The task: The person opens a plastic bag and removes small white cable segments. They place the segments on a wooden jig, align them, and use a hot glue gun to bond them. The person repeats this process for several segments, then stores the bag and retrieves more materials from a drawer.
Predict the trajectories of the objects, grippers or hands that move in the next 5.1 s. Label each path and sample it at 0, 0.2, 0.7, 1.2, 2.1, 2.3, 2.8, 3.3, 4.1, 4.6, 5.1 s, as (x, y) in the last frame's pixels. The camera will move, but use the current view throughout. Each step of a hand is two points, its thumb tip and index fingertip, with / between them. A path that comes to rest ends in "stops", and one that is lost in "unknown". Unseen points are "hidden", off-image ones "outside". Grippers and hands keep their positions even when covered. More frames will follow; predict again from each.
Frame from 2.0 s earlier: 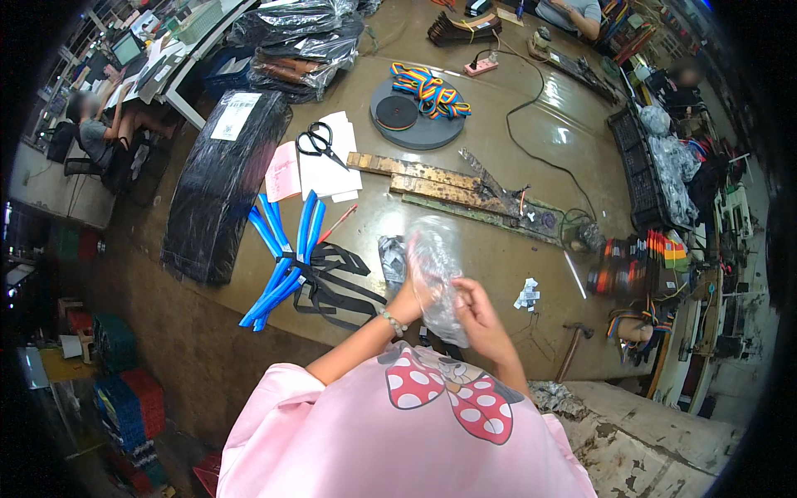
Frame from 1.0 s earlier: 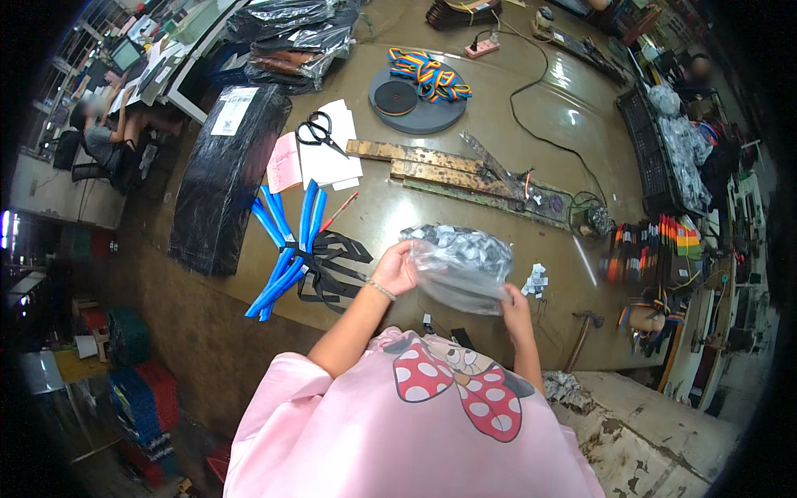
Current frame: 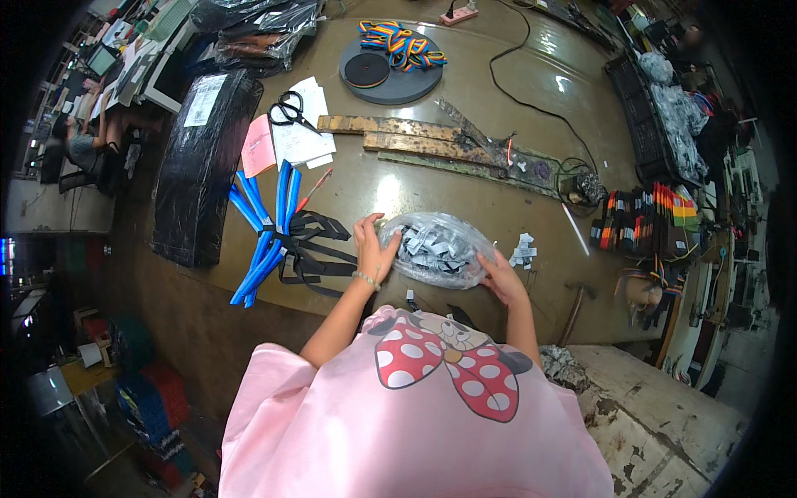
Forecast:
long white printed label strip: hidden hidden hidden hidden (439, 249) (439, 249) (415, 245) (400, 223) (407, 240) (396, 230) (384, 223)
left hand: (395, 232)/(387, 220) (417, 258)/(423, 250) (429, 275)/(451, 243) (431, 278)/(451, 240) (406, 261)/(417, 240) (398, 247)/(404, 234) (401, 245)/(398, 233) (390, 214)/(383, 208) (380, 224)/(383, 214) (361, 201)/(370, 200) (330, 199)/(343, 179)
right hand: (484, 253)/(480, 243) (493, 255)/(499, 237) (458, 263)/(464, 244) (453, 261)/(459, 241) (486, 241)/(481, 224) (459, 252)/(460, 238) (422, 240)/(426, 233) (422, 235)/(425, 235) (464, 230)/(464, 228) (477, 238)/(472, 229) (488, 239)/(489, 236)

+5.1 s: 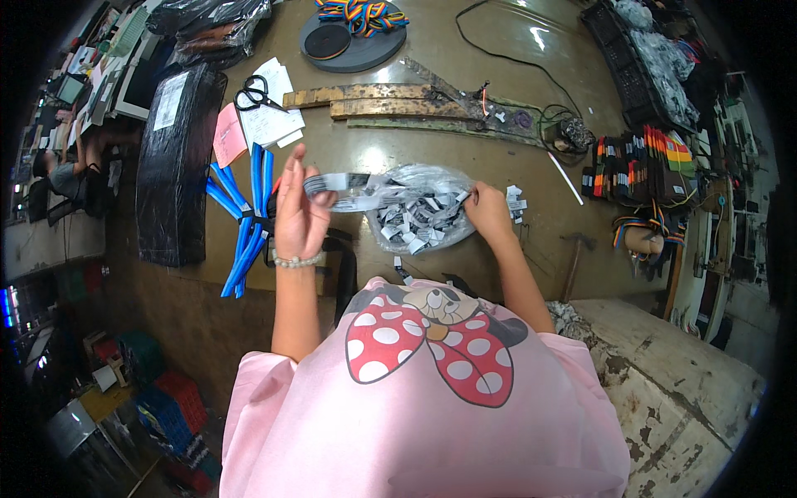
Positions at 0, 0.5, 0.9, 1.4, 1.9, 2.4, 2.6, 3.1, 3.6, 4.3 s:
clear plastic bag of labels: (421, 208) (424, 205) (421, 210) (437, 212) stops
long white printed label strip: (342, 183) (419, 217) (382, 180) (406, 159) (413, 155) (515, 141) (540, 136) (545, 167) (562, 163) (399, 179)
left hand: (292, 171)/(304, 148) (427, 236)/(416, 209) (344, 165)/(353, 163) (385, 156)/(391, 143) (402, 169)/(356, 89) (407, 189)/(401, 181) (402, 189)/(400, 177) (402, 191)/(395, 181) (400, 193)/(392, 182) (311, 136)/(353, 143)
right hand: (472, 195)/(474, 192) (474, 195)/(478, 193) (476, 199)/(479, 197) (452, 184)/(462, 159) (414, 159)/(398, 148) (551, 85)/(563, 56) (633, 82)/(641, 70) (669, 117)/(677, 121) (719, 126)/(715, 116) (433, 182)/(415, 154)

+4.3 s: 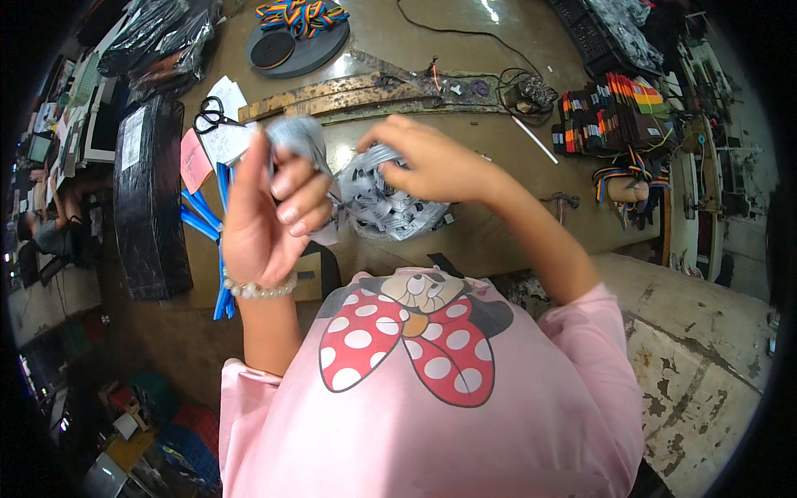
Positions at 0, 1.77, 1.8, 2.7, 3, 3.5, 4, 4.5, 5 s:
long white printed label strip: (324, 162) (337, 161) (334, 161) (448, 175) (481, 170) (483, 154) (504, 161) (488, 201) (388, 188)
left hand: (245, 142)/(282, 139) (55, 261)/(46, 221) (47, 265)/(40, 225) (387, 201)/(383, 188) (376, 189)/(363, 183) (373, 192)/(358, 189) (373, 188)/(362, 183) (394, 207)/(369, 194) (322, 193)/(324, 159)
right hand: (386, 164)/(363, 139) (518, 168)/(514, 174) (510, 169)/(508, 175) (541, 175)/(552, 151) (611, 160)/(603, 110) (630, 93)/(624, 90) (708, 122)/(715, 123) (693, 193)/(672, 172) (450, 241)/(444, 227)

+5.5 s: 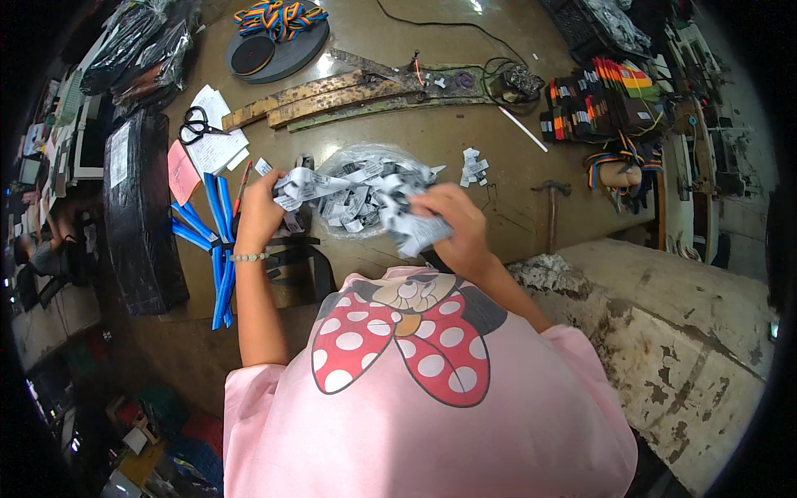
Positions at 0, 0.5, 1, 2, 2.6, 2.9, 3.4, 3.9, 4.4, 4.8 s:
clear plastic bag of labels: (367, 193) (367, 193) (387, 190) (379, 202) stops
long white printed label strip: (357, 189) (377, 186) (435, 216) (492, 153) (391, 180) (376, 183) (433, 155) (381, 161) (371, 161) (376, 172)
left hand: (288, 196)/(287, 178) (385, 208)/(396, 189) (371, 203)/(385, 181) (500, 164)/(495, 136) (276, 184)/(276, 191) (281, 157)/(274, 135) (416, 151)/(399, 162) (377, 169)/(358, 175) (307, 171)/(305, 180) (319, 179)/(319, 174)
right hand: (426, 224)/(419, 198) (422, 192)/(420, 183) (507, 224)/(509, 197) (498, 175)/(497, 150) (538, 166)/(535, 171) (481, 184)/(477, 173) (466, 164)/(468, 140) (388, 171)/(377, 176) (452, 151)/(441, 154) (438, 159)/(444, 159)

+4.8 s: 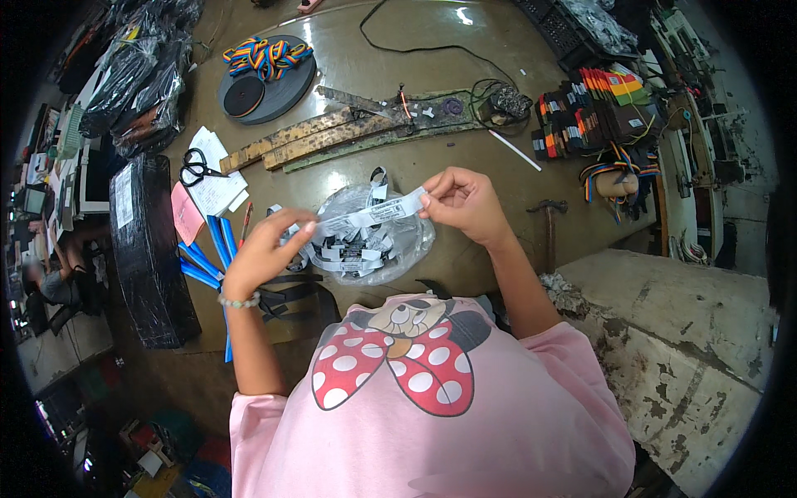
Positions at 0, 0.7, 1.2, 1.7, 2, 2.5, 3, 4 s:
long white printed label strip: (367, 217) (395, 209) (393, 197) (388, 187) (346, 188) (348, 228) stops
left hand: (313, 227)/(314, 220) (400, 215)/(392, 209) (394, 196)/(387, 193) (392, 181)/(385, 180) (343, 182)/(338, 186) (299, 174)/(284, 172) (607, 126)/(608, 102) (645, 121)/(654, 96)
right hand: (424, 202)/(431, 200) (425, 210)/(418, 195) (430, 190)/(420, 187) (411, 182)/(405, 183) (464, 169)/(463, 167) (663, 149)/(666, 148) (653, 93)/(651, 94) (717, 77)/(723, 82)

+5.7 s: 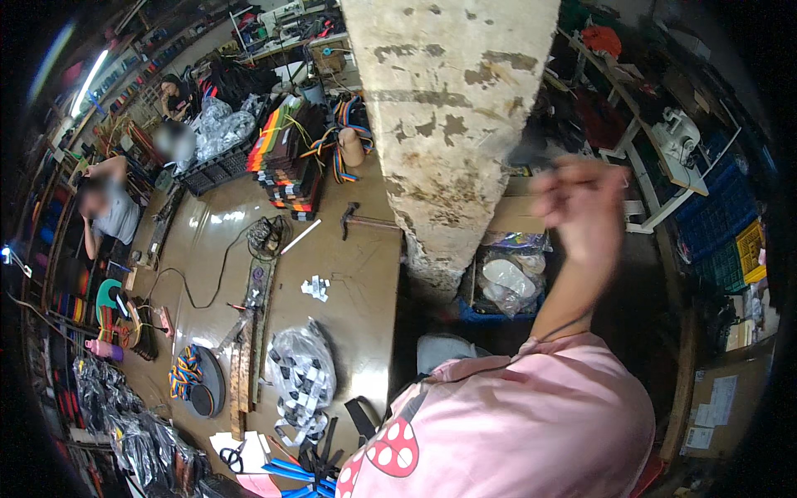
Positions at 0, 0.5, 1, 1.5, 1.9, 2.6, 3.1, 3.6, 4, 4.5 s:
blue hot glue gun: hidden (176, 272) (287, 159) (311, 158) (305, 158) (307, 159) (405, 291) (379, 248) (376, 243) (388, 235)
left hand: outside (188, 271)/(193, 251) (303, 155)/(294, 150) (326, 155)/(328, 150) (321, 157)/(321, 151) (325, 163)/(324, 163) (415, 322)/(390, 303) (363, 394)/(360, 389) (365, 416)/(365, 415) (334, 422)/(333, 420)
right hand: (604, 186)/(550, 173) (702, 122)/(679, 116) (554, 22)/(540, 27) outside outside (537, 35)/(534, 21) (403, 317)/(398, 304) (386, 270)/(380, 259) (385, 256)/(385, 243) (399, 256)/(401, 245)

